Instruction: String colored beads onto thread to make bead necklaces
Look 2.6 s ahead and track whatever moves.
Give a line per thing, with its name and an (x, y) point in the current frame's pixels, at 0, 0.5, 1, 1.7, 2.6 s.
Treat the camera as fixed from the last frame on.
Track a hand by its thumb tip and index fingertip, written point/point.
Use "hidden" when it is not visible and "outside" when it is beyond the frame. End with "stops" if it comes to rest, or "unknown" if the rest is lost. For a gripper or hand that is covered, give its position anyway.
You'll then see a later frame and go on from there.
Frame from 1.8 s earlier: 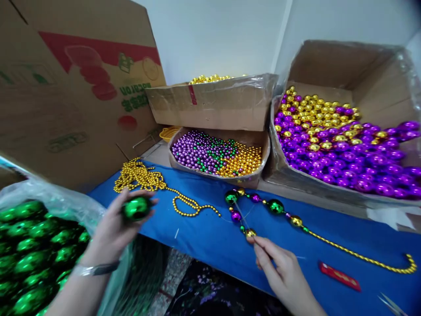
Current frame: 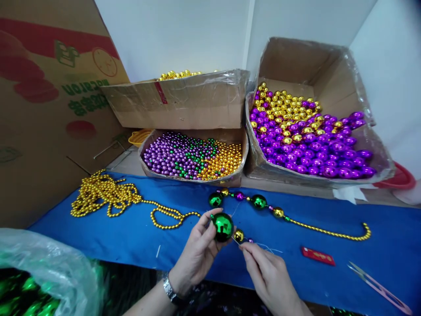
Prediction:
large shiny green bead: (222, 227) (248, 227) (251, 222) (255, 215) (277, 220)
long threaded beading needle: (235, 241) (237, 210) (239, 206) (243, 199) hidden
left hand: (217, 224)/(222, 212) (218, 165)/(219, 165) (224, 164)/(223, 163) (233, 180)/(238, 179) (294, 183)/(288, 190)
right hand: (248, 256)/(238, 249) (262, 246)/(256, 242) unknown

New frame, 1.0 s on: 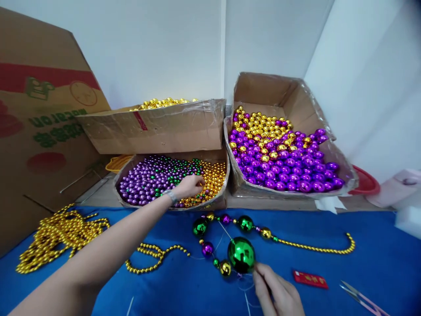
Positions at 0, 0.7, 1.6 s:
large shiny green bead: (236, 255) (240, 246) (263, 249)
long threaded beading needle: (224, 236) (227, 228) hidden
left hand: (208, 188)/(208, 187) (213, 210)/(219, 208) (270, 210)/(266, 217)

